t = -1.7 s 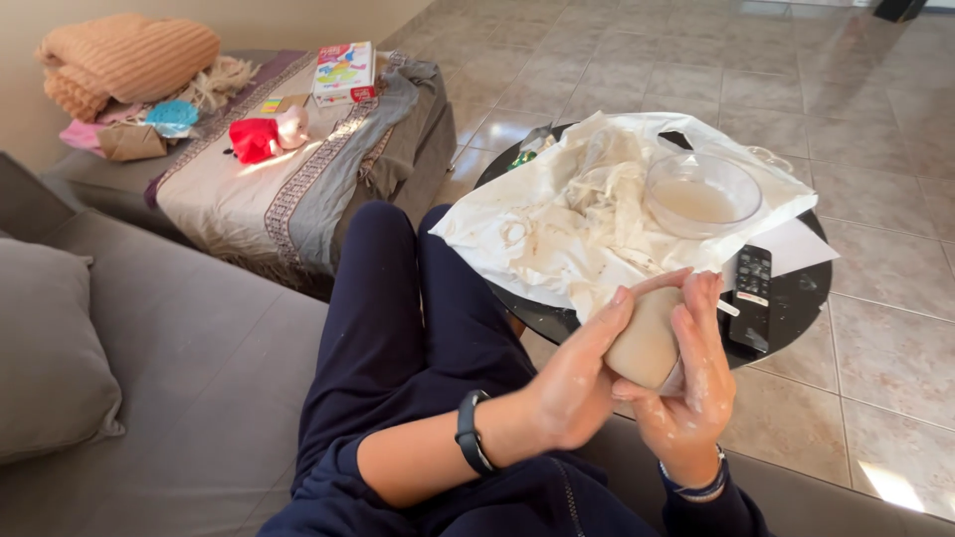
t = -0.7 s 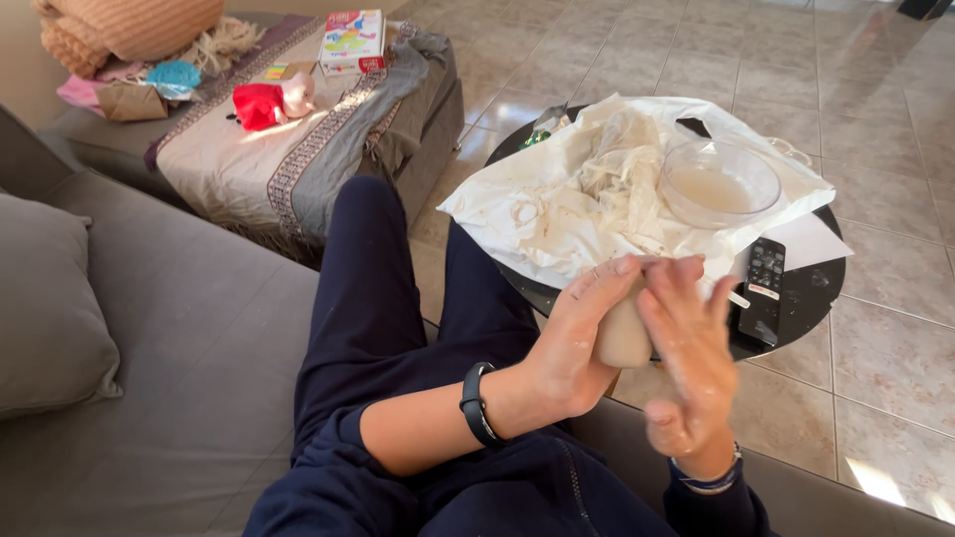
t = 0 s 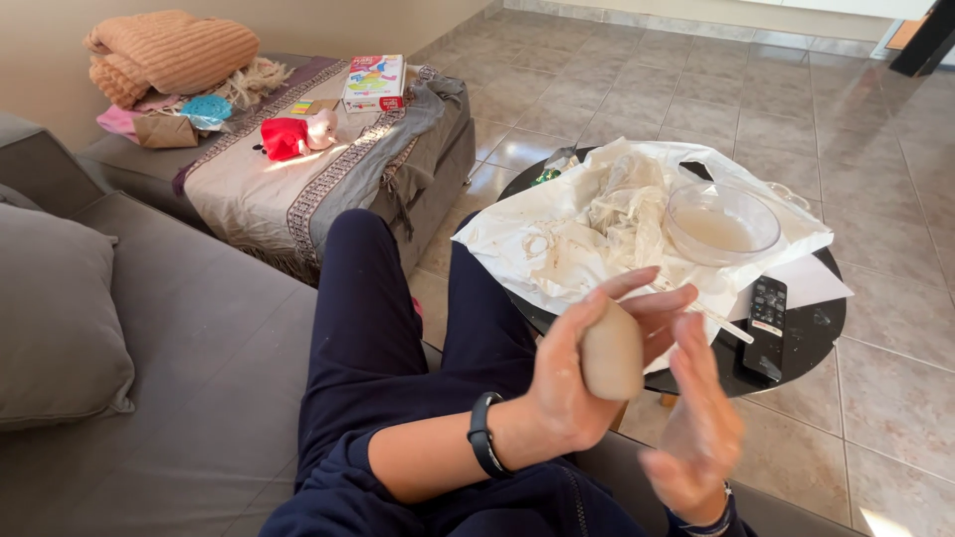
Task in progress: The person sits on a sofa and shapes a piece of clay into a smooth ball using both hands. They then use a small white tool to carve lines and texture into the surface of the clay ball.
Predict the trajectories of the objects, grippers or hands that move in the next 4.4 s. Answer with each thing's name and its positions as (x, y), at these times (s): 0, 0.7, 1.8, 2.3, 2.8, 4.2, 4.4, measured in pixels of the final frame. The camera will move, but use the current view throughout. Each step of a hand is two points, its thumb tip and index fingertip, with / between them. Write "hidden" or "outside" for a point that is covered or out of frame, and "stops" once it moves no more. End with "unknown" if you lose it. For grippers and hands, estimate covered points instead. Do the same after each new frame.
beige lump of clay: (612, 352) (583, 335) (603, 350) (589, 336) (612, 384) (617, 376) (631, 387)
left hand: (593, 289)/(647, 275) (566, 282)/(589, 301) (610, 290)/(626, 292) (580, 266)/(610, 292) (615, 312)/(675, 318) (564, 282)/(674, 263) (571, 317)/(649, 264)
right hand: (666, 460)/(681, 352) (647, 475)/(621, 381) (603, 415)/(628, 335) (648, 489)/(624, 380) (638, 484)/(637, 355) (645, 456)/(657, 340) (708, 442)/(658, 322)

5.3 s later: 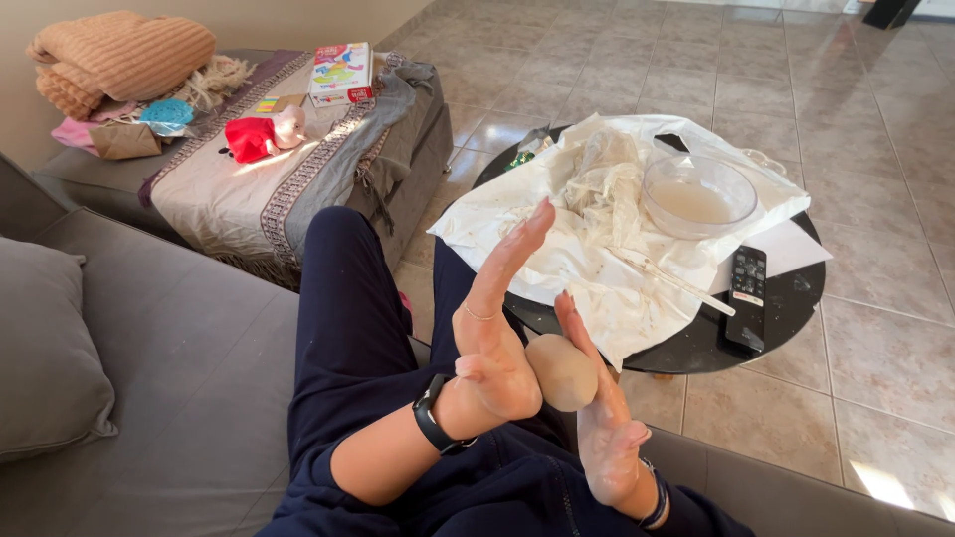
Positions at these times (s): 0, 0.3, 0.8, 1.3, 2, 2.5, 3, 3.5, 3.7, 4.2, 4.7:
beige lump of clay: (561, 371) (668, 404) (672, 371) (684, 375) (707, 381) (675, 375) (644, 332) (601, 288) (552, 268) (547, 274) (588, 276)
small white sculpting tool: (686, 286) (686, 286) (686, 286) (686, 286) (686, 286) (686, 286) (686, 286) (686, 286) (686, 286) (682, 269) (669, 275)
left hand: (460, 370)/(523, 229) (634, 418)/(684, 285) (682, 430)/(707, 333) (678, 430)/(658, 268) (691, 411)/(706, 351) (681, 423)/(699, 334) (629, 354)/(601, 230) (583, 272)/(621, 280) (537, 249)/(567, 249) (540, 252)/(566, 243) (584, 266)/(618, 253)
right hand: (653, 435)/(579, 311) (748, 380)/(698, 283) (844, 345)/(799, 255) (795, 410)/(707, 345) (843, 480)/(853, 419) (848, 441)/(823, 330) (622, 405)/(658, 301) (590, 328)/(618, 267) (624, 298)/(645, 242) (637, 282)/(648, 255) (663, 303)/(662, 260)

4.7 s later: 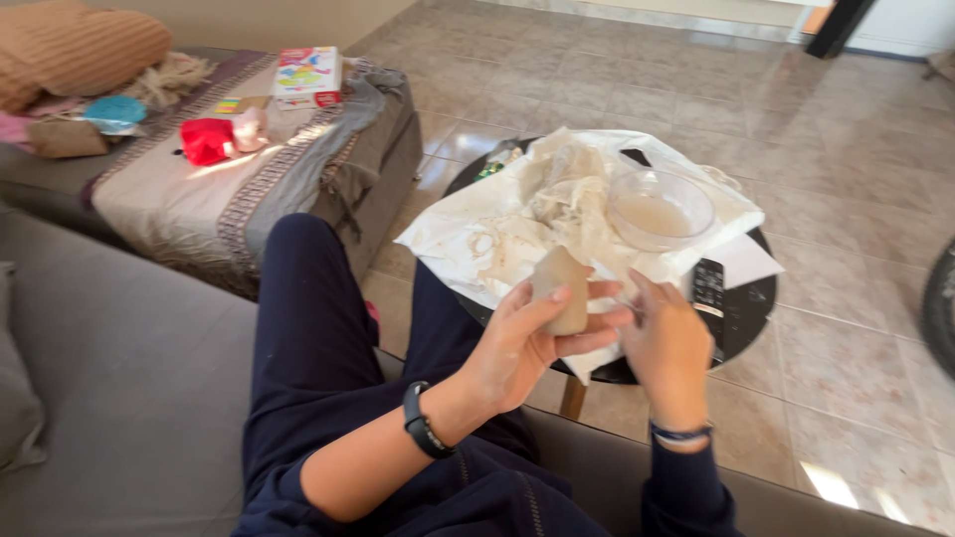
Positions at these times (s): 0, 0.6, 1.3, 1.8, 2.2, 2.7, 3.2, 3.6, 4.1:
beige lump of clay: (561, 291) (513, 297) (555, 321) (572, 333) (567, 340) (564, 338) (563, 337) stops
small white sculpting tool: (643, 292) (629, 299) (626, 334) (634, 345) (636, 350) (633, 350) (631, 350) (629, 353) (622, 357)
left hand: (558, 280)/(590, 268) (469, 257)/(536, 278) (529, 269)/(580, 287) (556, 291)/(592, 315) (549, 292)/(583, 316) (542, 290)/(583, 317) (538, 284)/(578, 319) (534, 284)/(578, 310) (524, 279)/(575, 305)
right hand: (631, 315)/(630, 274) (644, 298)/(617, 282) (616, 326)/(616, 323) (634, 341)/(612, 332) (627, 346)/(605, 333) (621, 343)/(600, 335) (624, 346)/(600, 335) (618, 349)/(597, 338) (611, 354)/(589, 347)

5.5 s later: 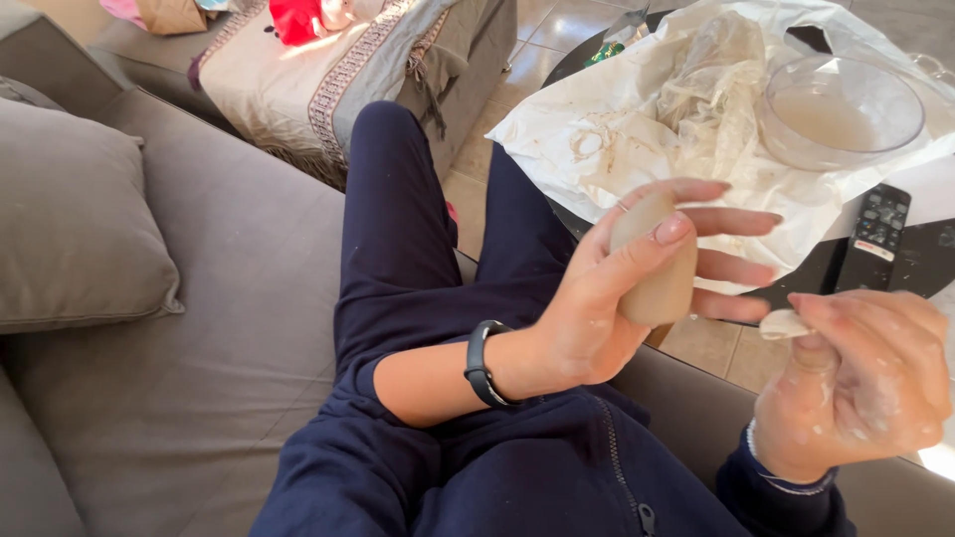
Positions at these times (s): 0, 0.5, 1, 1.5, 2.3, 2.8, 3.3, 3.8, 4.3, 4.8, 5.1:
beige lump of clay: (655, 261) (697, 305) (682, 295) (667, 284) (661, 285) (652, 271) (686, 308) (680, 298) (640, 253) stops
small white sculpting tool: (809, 322) (826, 334) (823, 283) (788, 290) (790, 293) (818, 289) (845, 316) (899, 290) (764, 245) (767, 244) (751, 246)
left hand: (670, 227)/(713, 201) (693, 242)/(760, 265) (733, 296)/(742, 273) (737, 298)/(733, 273) (728, 289)/(717, 275) (713, 273)/(707, 255) (731, 301)/(739, 295) (723, 269)/(750, 301) (616, 171)/(686, 217) stops
right hand: (805, 337)/(809, 318) (812, 333)/(817, 304) (811, 284)/(817, 271) (766, 286)/(777, 270) (769, 291)/(779, 274) (798, 280)/(815, 273) (761, 337)/(758, 285) (791, 274)/(800, 262) (762, 254)/(746, 219) (743, 249)/(738, 216) (718, 243)/(733, 226)

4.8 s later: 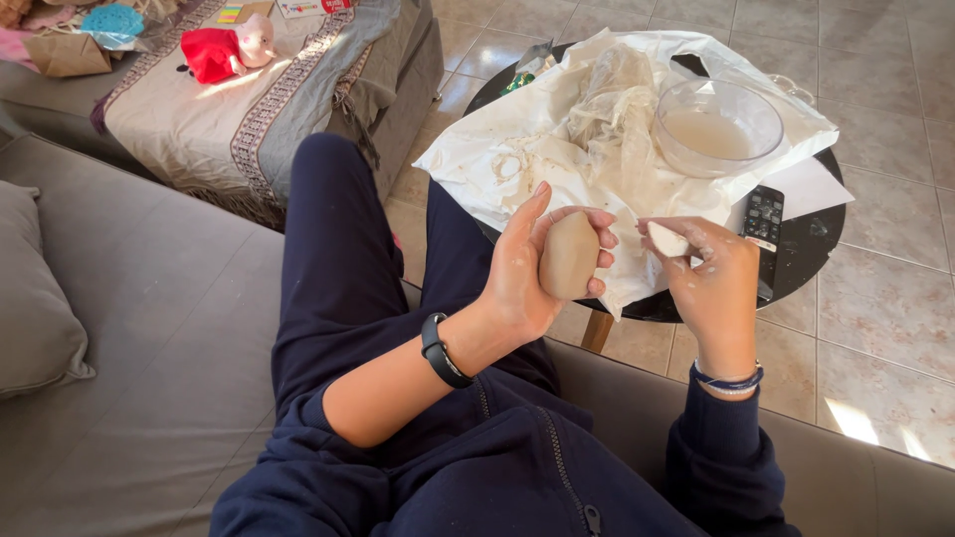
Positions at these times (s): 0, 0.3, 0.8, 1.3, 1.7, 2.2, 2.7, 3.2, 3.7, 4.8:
beige lump of clay: (569, 255) (566, 254) (561, 246) (596, 265) (603, 285) (606, 303) (600, 302) (600, 304) (602, 305) (590, 295)
small white sculpting tool: (676, 243) (664, 246) (657, 230) (695, 259) (691, 286) (679, 292) (673, 298) (662, 302) (658, 310) (648, 334)
left hand: (540, 185)/(603, 221) (537, 185)/(601, 220) (548, 191)/(593, 210) (590, 218)/(630, 220) (587, 218)/(661, 238) (619, 245)/(651, 282) (609, 243)/(645, 280) (601, 236)/(642, 276) (598, 243)/(632, 277) (578, 230)/(611, 265)
right hand: (657, 249)/(650, 220) (636, 246)/(647, 230) (628, 254)/(648, 198) (674, 258)/(690, 246) (672, 280)/(679, 273) (667, 301)/(664, 285) (665, 311)/(651, 282) (675, 315)/(646, 279) (671, 317)/(642, 290) (656, 330)/(632, 318)

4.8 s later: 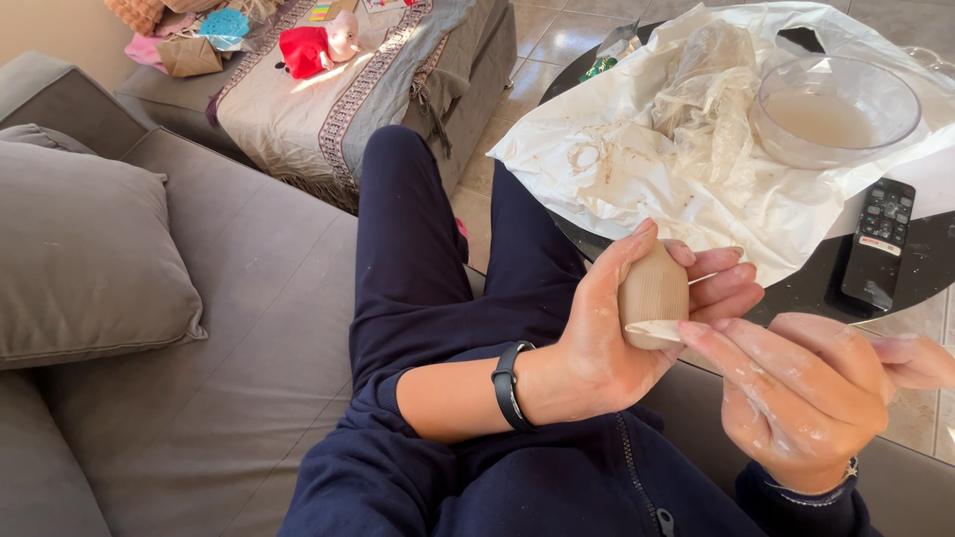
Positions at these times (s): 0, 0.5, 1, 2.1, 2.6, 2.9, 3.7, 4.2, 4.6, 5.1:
beige lump of clay: (654, 294) (617, 249) (622, 237) (672, 313) (659, 307) (656, 301) (619, 276) (680, 335) (678, 307) (679, 302)
small white sculpting tool: (719, 339) (759, 389) (807, 352) (763, 310) (742, 326) (734, 331) (732, 366) (792, 302) (744, 286) (759, 276)
left hand: (643, 223)/(678, 262) (578, 178)/(645, 204) (630, 193)/(643, 187) (677, 238)/(710, 272) (663, 234)/(683, 271) (653, 229)/(678, 260) (599, 204)/(624, 231) (717, 278)/(745, 293) (745, 306)/(756, 270) (728, 282)/(732, 276)
right hand: (729, 335)/(700, 320) (748, 406)/(720, 376) (789, 371)/(791, 337) (769, 339)/(750, 304) (761, 340)/(714, 305) (755, 337)/(706, 309) (745, 360)/(712, 349) (779, 295)/(790, 282) (762, 296)/(766, 274) (768, 293)/(760, 255)

